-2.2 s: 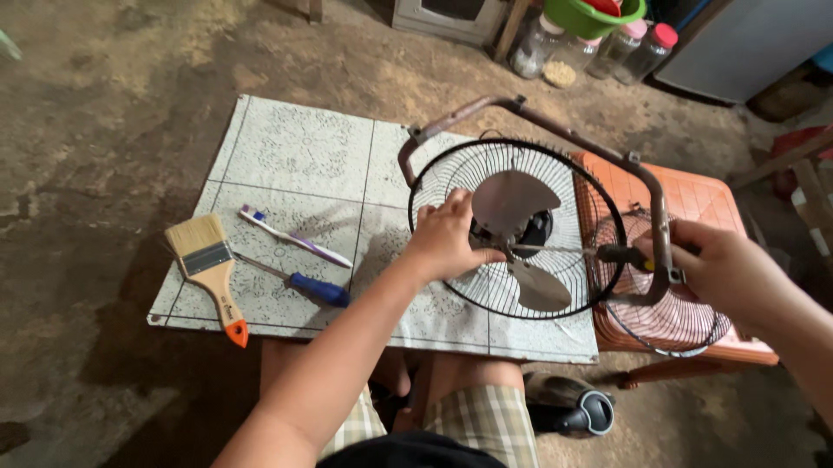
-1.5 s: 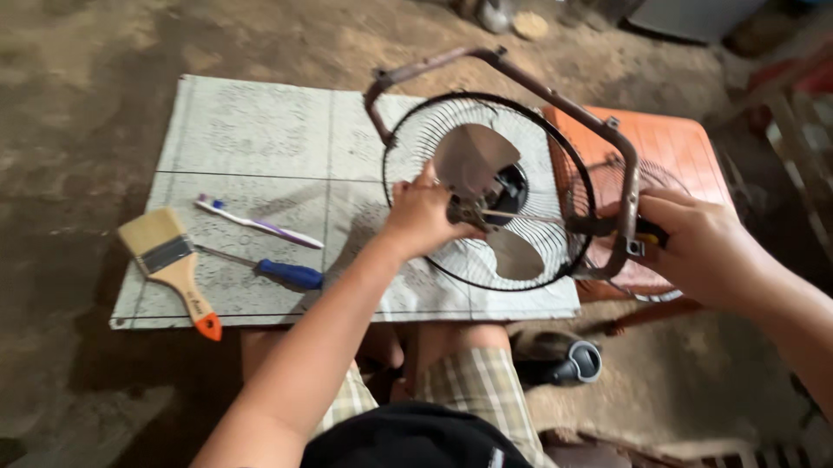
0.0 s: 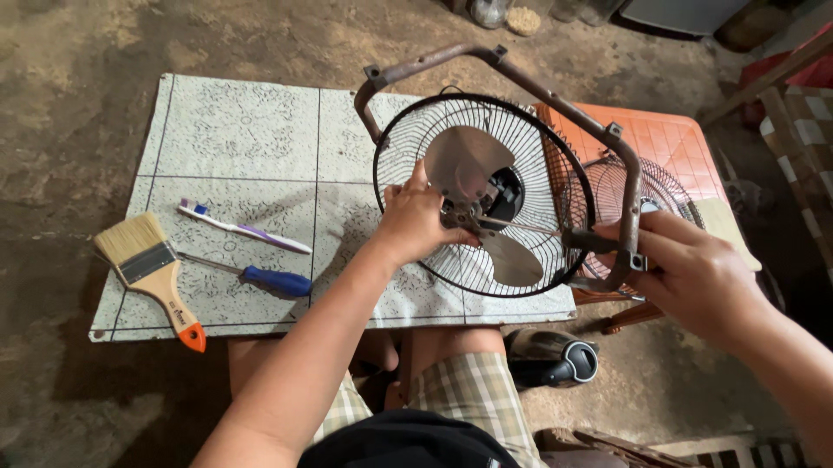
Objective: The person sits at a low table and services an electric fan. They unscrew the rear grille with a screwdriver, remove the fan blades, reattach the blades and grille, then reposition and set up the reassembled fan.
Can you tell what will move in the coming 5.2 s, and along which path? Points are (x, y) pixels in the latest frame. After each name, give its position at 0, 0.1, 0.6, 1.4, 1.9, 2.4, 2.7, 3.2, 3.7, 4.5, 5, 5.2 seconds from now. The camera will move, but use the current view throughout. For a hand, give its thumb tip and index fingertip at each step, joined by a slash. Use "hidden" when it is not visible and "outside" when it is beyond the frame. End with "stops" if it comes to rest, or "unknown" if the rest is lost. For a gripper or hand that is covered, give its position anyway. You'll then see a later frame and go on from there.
metal electric fan with stand: (483, 195) (482, 195) (492, 200) (500, 198) (500, 196) (494, 194) (492, 194) (490, 191) (500, 187) (501, 173) (445, 176) (426, 189)
black and yellow screwdriver: (579, 239) (578, 237) (588, 235) (591, 244) (591, 237) (587, 225) (584, 233) (584, 224) (596, 219) (604, 204) (658, 231) (584, 233)
left hand: (479, 251)/(458, 192) (476, 245)/(448, 195) (486, 228)/(460, 196) (497, 232)/(466, 205) (495, 226)/(470, 196) (491, 225)/(474, 195) (487, 231)/(460, 197) (487, 226)/(450, 203) (499, 222)/(469, 195) (499, 208)/(481, 168) (459, 198)/(421, 159) (442, 202)/(406, 176)
right hand: (618, 276)/(602, 231) (615, 274)/(601, 229) (611, 241)/(615, 223) (637, 265)/(636, 239) (645, 266)/(633, 224) (644, 224)/(632, 214) (649, 274)/(644, 228) (624, 225)/(620, 217) (620, 231)/(639, 214) (641, 206)/(649, 205) (684, 260)/(666, 252) (601, 267)/(597, 248)

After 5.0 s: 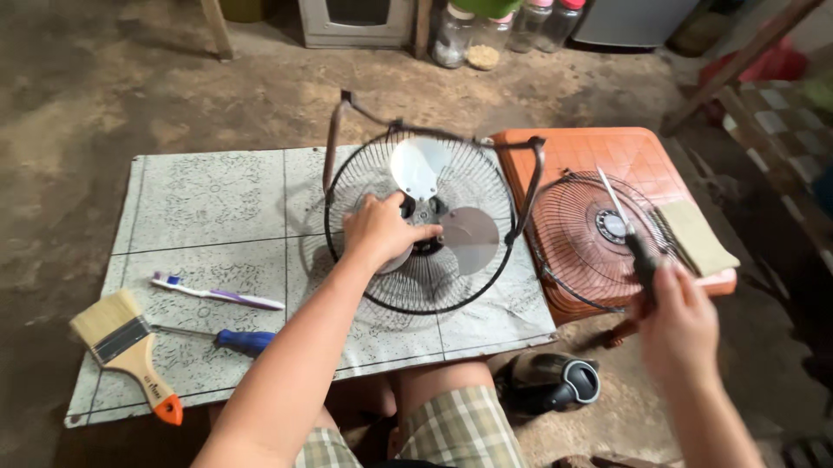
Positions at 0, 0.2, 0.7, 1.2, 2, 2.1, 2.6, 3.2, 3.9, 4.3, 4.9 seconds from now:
metal electric fan with stand: (422, 220) (405, 233) (419, 232) (419, 232) (419, 232) (419, 232) (419, 232) (419, 232) (419, 232) (419, 232) (382, 212)
black and yellow screwdriver: (635, 244) (564, 255) (402, 217) (264, 257) (243, 230) (243, 230) (243, 230) (224, 258) (200, 246) stops
left hand: (443, 236)/(403, 203) (427, 241)/(391, 220) (388, 227)/(383, 202) (275, 251)/(264, 279) (297, 262)/(291, 252) (306, 262)/(299, 251) (253, 200)/(240, 177) (231, 278)/(241, 245) (281, 212)/(267, 177) (356, 278)/(319, 252) (329, 256)/(295, 211)
right hand: (666, 269)/(649, 263) (587, 286)/(581, 267) (410, 251)/(416, 221) (291, 274)/(285, 250) outside (530, 429)/(513, 408) (671, 234)/(697, 223) (647, 246)/(675, 233) (667, 271)/(653, 292) (584, 251)/(598, 240) (467, 218)/(476, 210)

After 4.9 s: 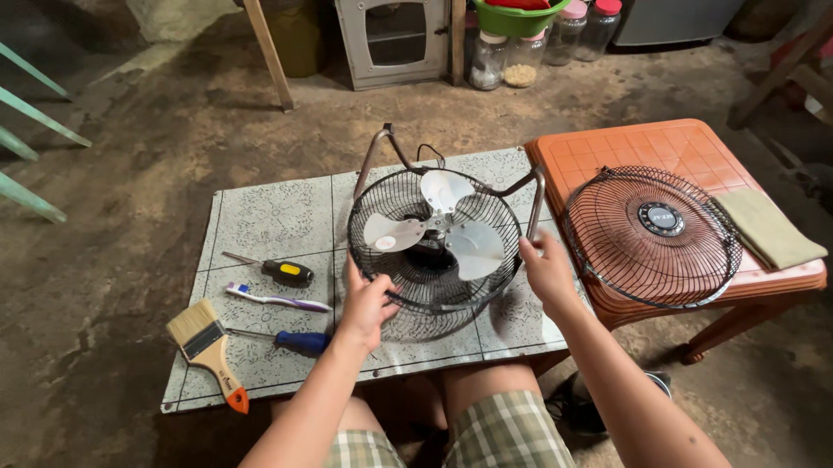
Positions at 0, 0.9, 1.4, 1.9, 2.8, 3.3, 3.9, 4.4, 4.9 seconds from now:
metal electric fan with stand: (435, 238) (443, 239) (389, 211) (364, 209) (404, 243) (400, 266) (405, 237) (401, 214) (401, 214)
left hand: (391, 283)/(360, 243) (404, 277)/(378, 236) (317, 192)/(286, 144) (373, 135)/(394, 109) (463, 200)/(473, 155) (470, 248)/(484, 177) (489, 182)/(482, 143) (531, 172)/(529, 132) (587, 223)/(538, 203)
right hand: (522, 240)/(531, 232) (493, 206)/(485, 204) (499, 233)/(503, 227) (406, 307)/(398, 294) (498, 172)/(488, 168) (434, 184)/(418, 179) (617, 233)/(653, 209) (706, 252)/(755, 245) (677, 282)/(709, 293)

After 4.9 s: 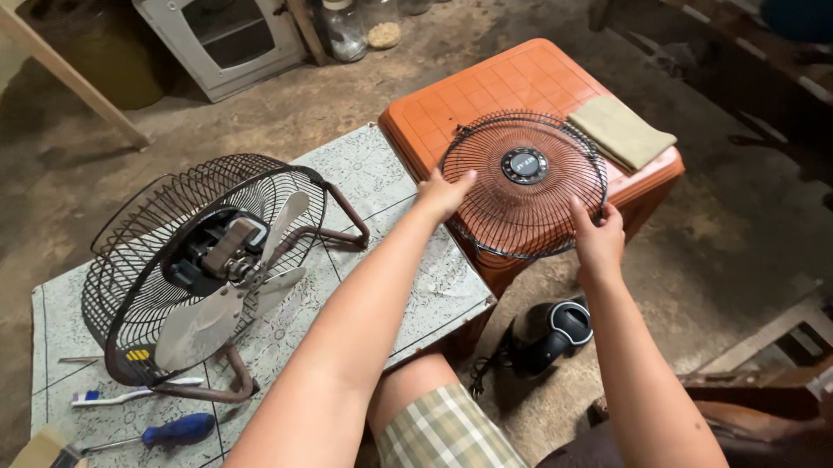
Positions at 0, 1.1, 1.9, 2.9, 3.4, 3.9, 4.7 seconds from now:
round black wire front grille: (522, 183) (476, 175) (459, 176) (271, 347) (154, 359) (199, 325) (250, 286)
left hand: (479, 170)/(432, 164) (315, 123)/(338, 141) (329, 181)/(356, 194) (348, 293)/(326, 267) (327, 307)/(319, 310) (287, 274)/(297, 284) (338, 279)/(213, 212)
right hand: (573, 199)/(604, 199) (605, 212)/(570, 200) (523, 231)/(505, 231) (381, 210)/(374, 178) (353, 171)/(323, 185) (360, 145)/(334, 124) (332, 114)/(341, 121)

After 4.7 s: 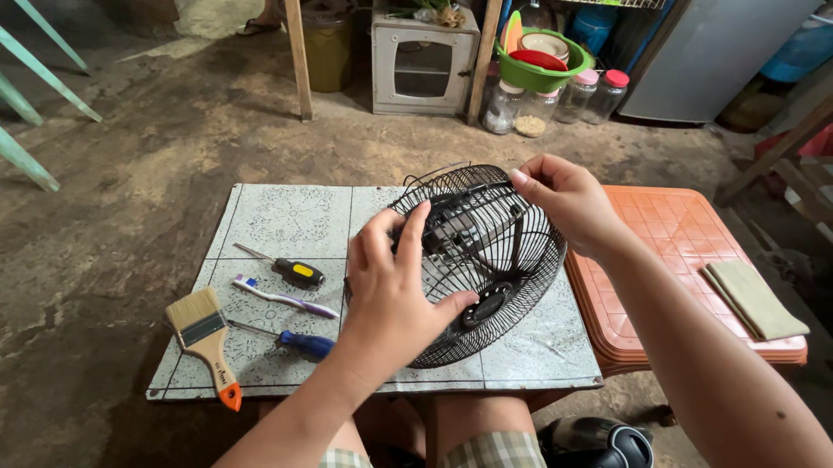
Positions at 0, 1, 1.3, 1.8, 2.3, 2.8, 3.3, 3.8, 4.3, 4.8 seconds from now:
metal electric fan with stand: (449, 241) (451, 248) (450, 255) (469, 233) (510, 291) (512, 300) (509, 302) (502, 291) (491, 263) (478, 283)
round black wire front grille: (475, 276) (466, 267) (475, 278) (486, 245) (529, 286) (532, 291) (527, 291) (530, 291) (519, 263) (494, 273)
left hand: (473, 303)/(418, 206) (360, 253)/(369, 218) (362, 313)/(361, 234) (372, 263)/(387, 241) (414, 310)/(454, 320) (415, 319)/(459, 324) (416, 313)/(445, 328) (439, 334)/(441, 317) (426, 309)/(430, 291) (404, 303)/(426, 328)
right hand: (516, 176)/(516, 184) (511, 159)/(511, 170) (541, 163)/(533, 177) (559, 131)/(550, 148) (535, 171)/(548, 193) (528, 176)/(537, 203) (513, 187)/(526, 207) (534, 169)/(539, 187) (524, 146)/(529, 162) (478, 176)/(493, 197)

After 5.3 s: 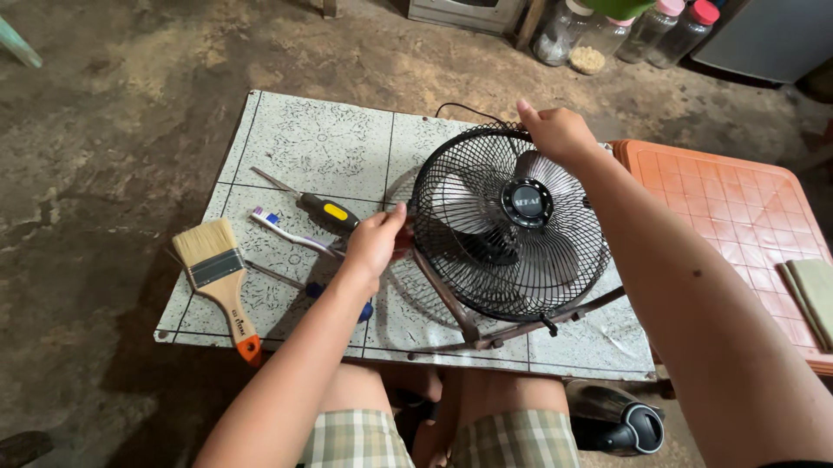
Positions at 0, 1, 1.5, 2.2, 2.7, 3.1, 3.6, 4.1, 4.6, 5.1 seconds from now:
metal electric fan with stand: (508, 226) (503, 216) (502, 214) (502, 207) (499, 212) (492, 213) (491, 210) (464, 209) (458, 205) (452, 213)
round black wire front grille: (518, 213) (512, 201) (511, 200) (511, 189) (510, 197) (499, 196) (497, 194) (466, 193) (461, 191) (455, 199)
left hand: (401, 204)/(412, 225) (404, 193)/(410, 203) (413, 195)/(417, 197) (425, 174)/(430, 177) (406, 179)/(420, 175) (395, 178)/(404, 169) (491, 232)/(499, 167) (471, 176)/(457, 117) (469, 185)/(460, 122) (499, 126)/(478, 89)
right hand: (517, 101)/(530, 130) (575, 168)/(588, 157) (576, 165)/(590, 159) (575, 160)/(592, 154) (575, 170)/(590, 163) (565, 169)/(580, 163) (559, 281)/(547, 282) (485, 272)/(479, 292) (489, 271)/(467, 287) (456, 296)/(434, 307)

